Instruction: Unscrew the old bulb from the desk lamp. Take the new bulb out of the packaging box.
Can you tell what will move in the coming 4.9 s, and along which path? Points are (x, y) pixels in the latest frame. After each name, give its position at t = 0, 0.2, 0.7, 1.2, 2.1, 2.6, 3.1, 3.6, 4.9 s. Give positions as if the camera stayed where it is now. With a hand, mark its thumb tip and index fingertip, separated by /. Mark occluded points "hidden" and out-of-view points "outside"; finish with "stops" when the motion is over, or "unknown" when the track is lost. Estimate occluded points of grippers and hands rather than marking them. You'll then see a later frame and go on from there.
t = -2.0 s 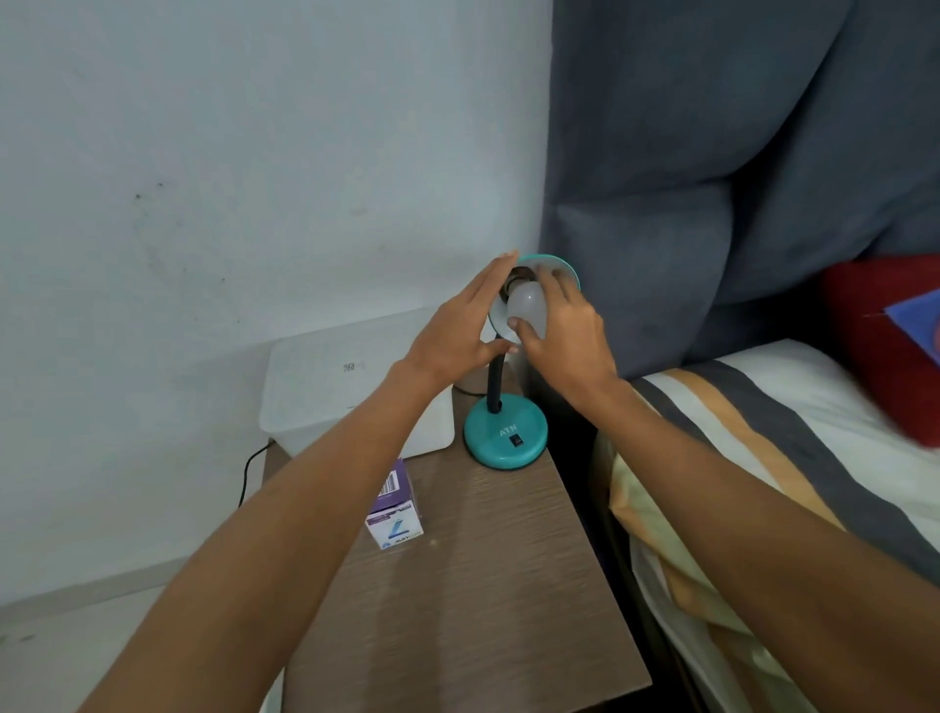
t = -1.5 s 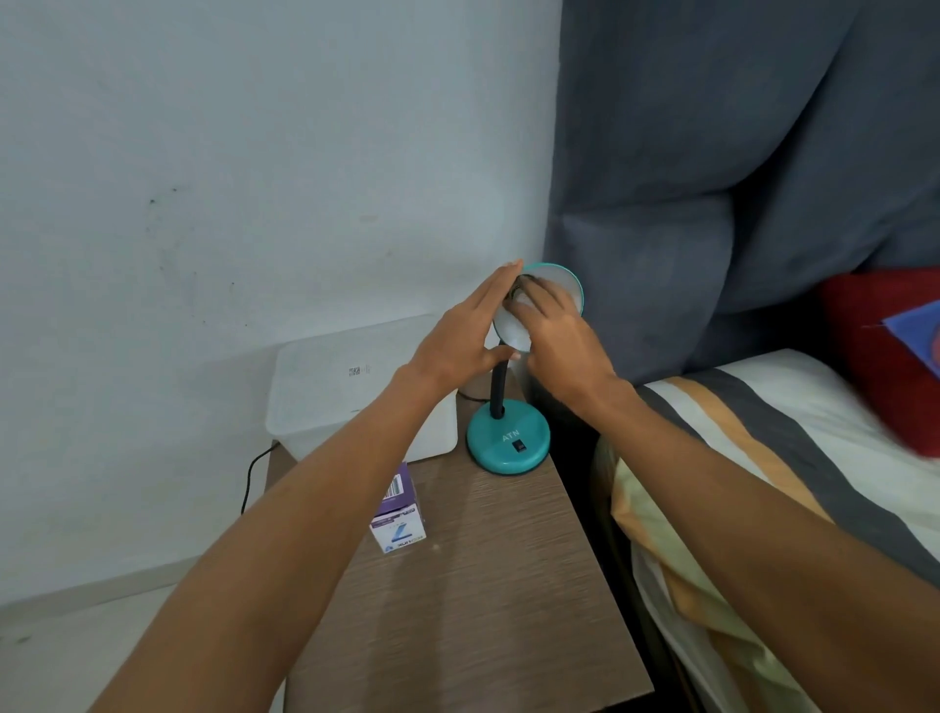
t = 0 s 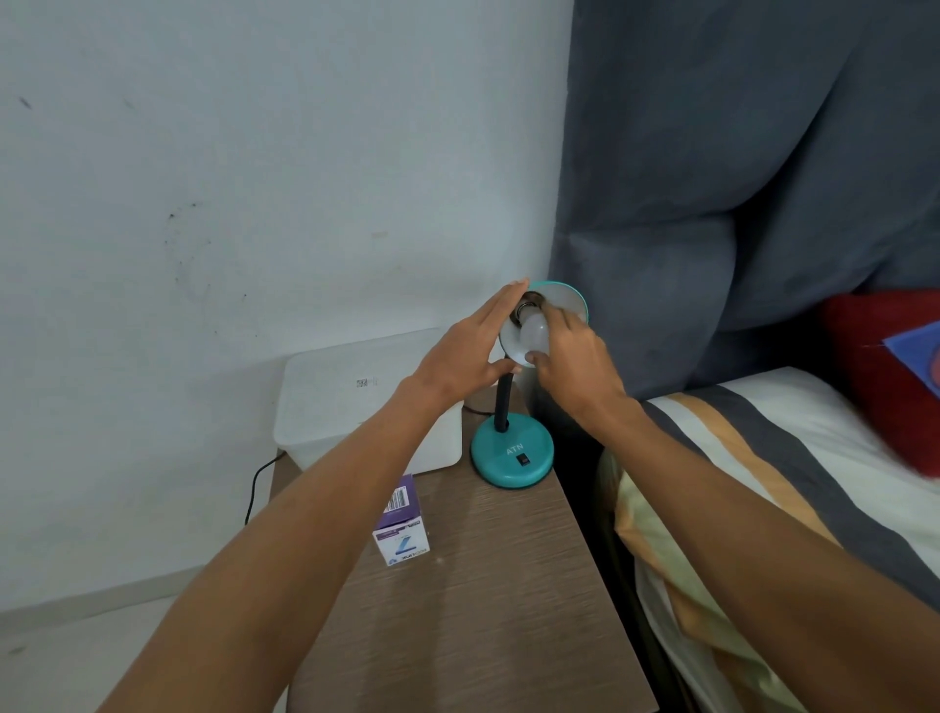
white light bulb: (536, 329) (534, 330) (535, 329) (535, 327) (539, 324) (539, 324) (537, 323) (544, 327) (459, 526)
left hand: (522, 368)/(519, 283) (521, 367)/(518, 282) (525, 367)/(520, 284) (524, 366)/(519, 283) (524, 365)/(520, 283) (522, 365)/(520, 283) (523, 366)/(519, 283) (524, 368)/(524, 280) (404, 545)/(375, 490)
right hand: (534, 357)/(545, 302) (542, 364)/(534, 303) (534, 357)/(532, 303) (546, 368)/(534, 302) (538, 357)/(527, 320) (539, 353)/(528, 309) (538, 355)/(530, 304) (547, 357)/(538, 305) (448, 516)/(469, 498)

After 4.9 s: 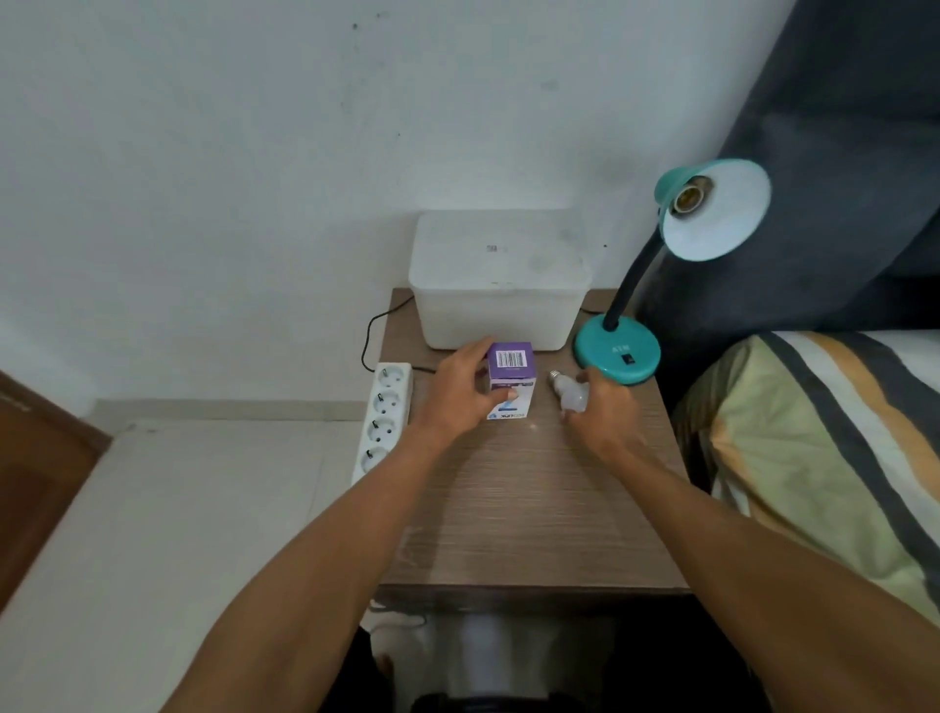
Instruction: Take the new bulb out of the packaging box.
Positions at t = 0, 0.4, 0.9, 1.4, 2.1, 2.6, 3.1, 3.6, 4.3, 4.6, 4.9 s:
white light bulb: hidden hidden hidden (514, 372) (509, 373) (510, 371) (514, 360) (541, 321) (560, 375) (561, 385) (563, 384)
left hand: (513, 400)/(492, 348) (515, 399)/(488, 340) (514, 400)/(486, 340) (512, 397)/(484, 326) (508, 403)/(487, 325) (510, 402)/(488, 325) (510, 403)/(485, 326) (513, 405)/(488, 326) (514, 403)/(479, 318) (512, 404)/(483, 322) (513, 402)/(487, 324)
right hand: (556, 386)/(576, 377) (533, 354)/(534, 331) (520, 373)/(504, 353) (521, 341)/(511, 334) (513, 371)/(497, 359) (509, 373)/(496, 356) (506, 364)/(507, 345) (528, 308)/(529, 301) (530, 336)/(528, 329) (520, 369)/(525, 355) (523, 362)/(529, 353)

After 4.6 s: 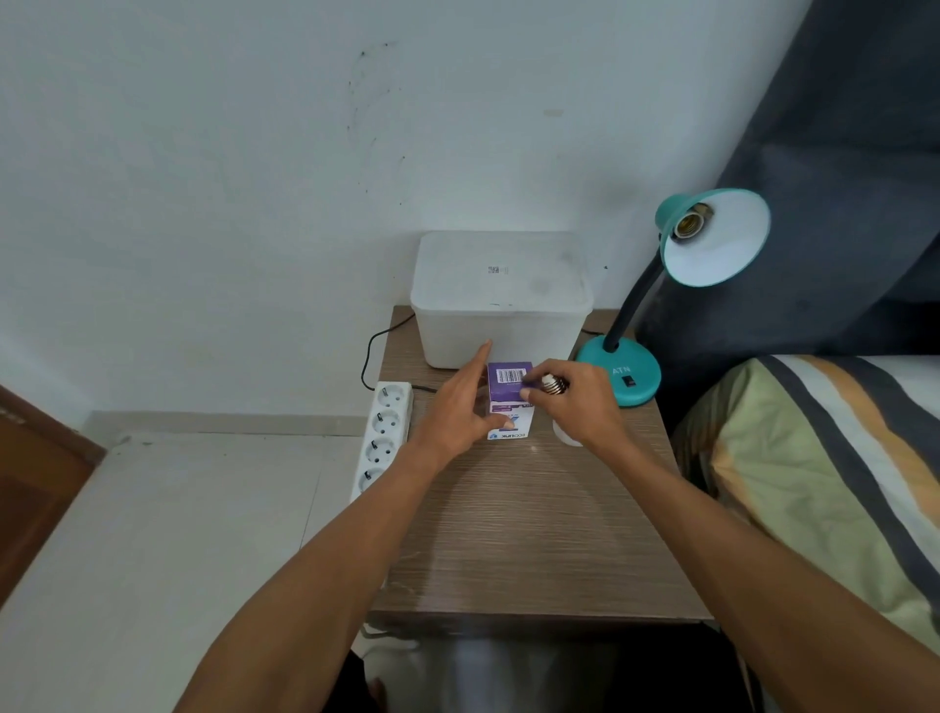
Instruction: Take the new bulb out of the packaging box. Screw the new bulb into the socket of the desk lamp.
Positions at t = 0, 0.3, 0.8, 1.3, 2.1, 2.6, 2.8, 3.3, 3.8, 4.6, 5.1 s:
white light bulb: (562, 407) (564, 407) (560, 416) (575, 389) (692, 310) (728, 243) (714, 242) (712, 241) (725, 236) (715, 238) (716, 238)
purple and white bulb carton: (510, 401) (511, 400) (511, 403) (503, 369) (532, 375) (554, 379) stops
left hand: (513, 425)/(485, 343) (513, 424)/(488, 345) (509, 421)/(497, 361) (495, 387)/(487, 336) (586, 346)/(567, 271) (679, 295)/(686, 179) (684, 285)/(699, 187) stops
right hand: (521, 391)/(527, 377) (525, 385)/(530, 375) (519, 403)/(525, 388) (557, 376)/(565, 356) (677, 317)/(701, 291) (709, 268)/(747, 224) (702, 263)/(731, 220) (706, 272)/(730, 217) (723, 226)/(756, 218) (709, 245)/(745, 228) (722, 236)/(741, 221)

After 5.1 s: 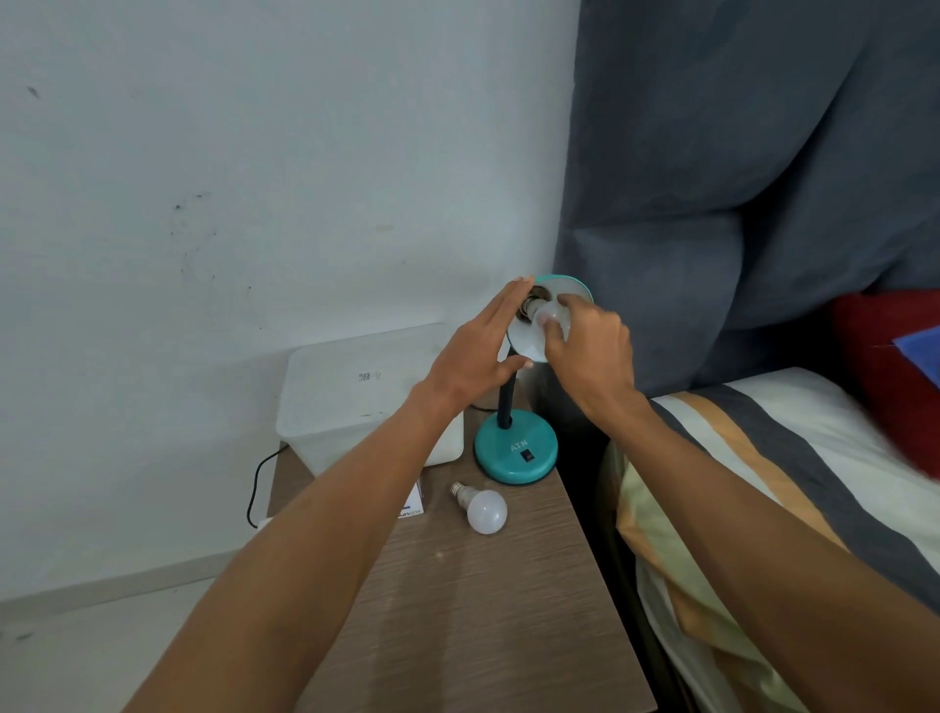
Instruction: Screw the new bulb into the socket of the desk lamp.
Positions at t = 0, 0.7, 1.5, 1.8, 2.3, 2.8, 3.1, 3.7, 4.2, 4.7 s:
right hand: (549, 319)/(565, 301) (542, 323)/(545, 293) (540, 335)/(560, 297) (534, 331)/(548, 291) (534, 343)/(547, 298) (536, 323)/(561, 305) (527, 335)/(544, 296) (541, 312)/(566, 301) (532, 320)/(556, 293) (530, 331)/(552, 302)

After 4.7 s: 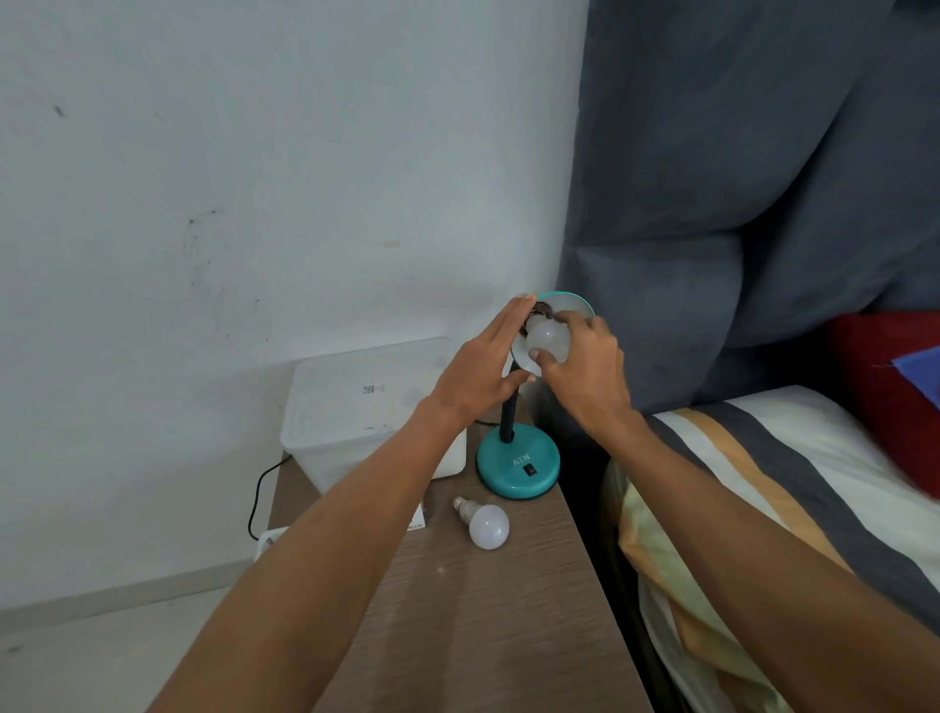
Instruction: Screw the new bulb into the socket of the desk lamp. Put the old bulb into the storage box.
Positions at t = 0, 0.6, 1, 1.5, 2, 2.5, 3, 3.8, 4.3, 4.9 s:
white plastic storage box lid: (372, 390) (372, 390) (372, 390) (372, 390) (370, 389) (370, 385) (359, 407) (419, 681) (425, 692) (427, 693)
left hand: (534, 373)/(525, 300) (534, 375)/(524, 300) (532, 378)/(524, 301) (488, 364)/(457, 302) (339, 396)/(298, 375) (341, 398)/(295, 373) (320, 427)/(270, 391) outside/(310, 659) outside/(322, 658) (330, 468)/(275, 433)
right hand: (534, 347)/(556, 318) (536, 329)/(571, 324) (536, 336)/(564, 312) (489, 307)/(498, 285) (412, 389)/(439, 360) (408, 382)/(439, 351) (404, 405)/(439, 365) (468, 678)/(504, 618) (471, 689)/(506, 634) (456, 515)/(469, 488)

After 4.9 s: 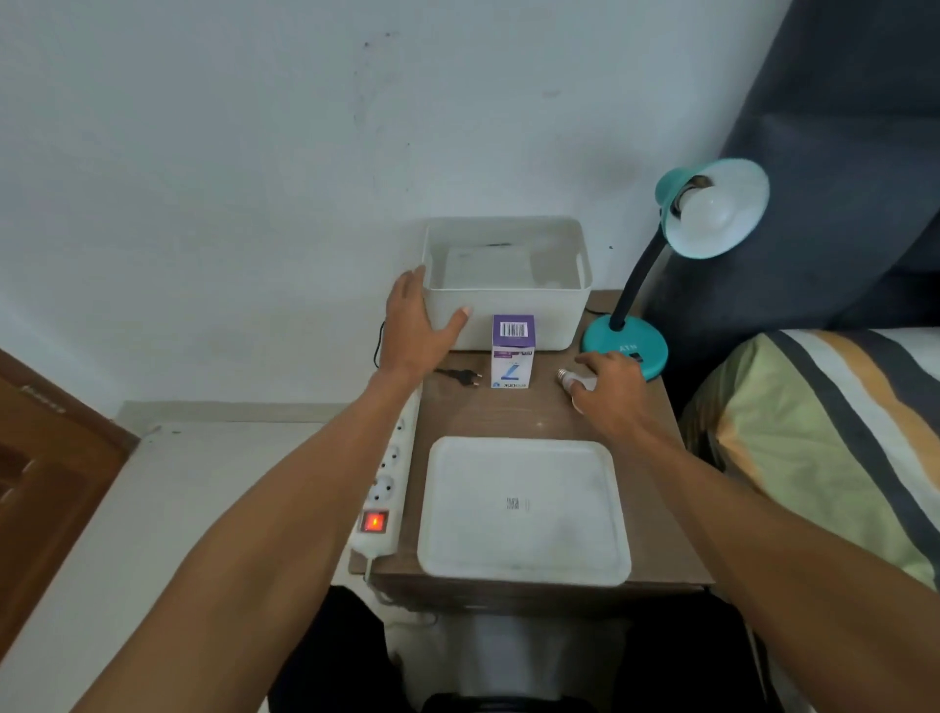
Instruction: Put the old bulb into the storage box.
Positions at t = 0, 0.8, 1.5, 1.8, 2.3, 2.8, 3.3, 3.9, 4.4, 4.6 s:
white light bulb: (579, 387) (573, 330) (502, 265) (500, 268) (499, 278) (499, 278) (499, 278) (499, 278) hidden hidden
white plastic storage box lid: (523, 507) (523, 507) (523, 507) (523, 507) (523, 507) (526, 504) (522, 506) (525, 434) (516, 256) (511, 249)
left hand: (467, 307)/(419, 271) (490, 281)/(435, 236) (492, 278)/(442, 239) (492, 280)/(446, 241) (489, 324)/(419, 273) (507, 493)/(438, 438) (513, 525)/(447, 467) (507, 471)/(436, 399) (501, 275)/(440, 244) (498, 265)/(447, 245)
right hand: (567, 375)/(581, 356) (559, 323)/(560, 306) (491, 260)/(494, 244) (489, 265)/(496, 257) (542, 280)/(551, 262) (567, 494)/(586, 464) (566, 513)/(603, 488) (576, 449)/(614, 415) (561, 261)/(600, 241) (554, 251)/(581, 242)

